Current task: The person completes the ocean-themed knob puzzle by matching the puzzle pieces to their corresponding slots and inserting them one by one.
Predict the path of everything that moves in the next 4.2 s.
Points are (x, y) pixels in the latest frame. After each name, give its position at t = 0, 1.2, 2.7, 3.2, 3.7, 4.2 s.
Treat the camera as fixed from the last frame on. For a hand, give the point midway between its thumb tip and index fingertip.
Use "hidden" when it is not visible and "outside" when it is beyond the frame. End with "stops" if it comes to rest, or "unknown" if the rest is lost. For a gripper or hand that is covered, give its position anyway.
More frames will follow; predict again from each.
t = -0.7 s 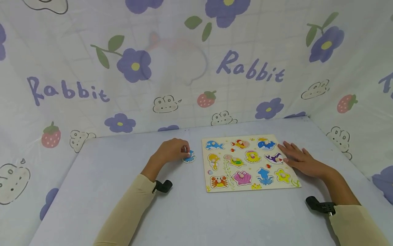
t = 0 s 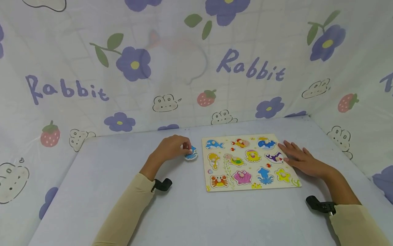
blue squid puzzle piece: (191, 154) (201, 155) (261, 175) (265, 177) stops
left hand: (194, 149) (205, 152) (258, 169) (261, 171) stops

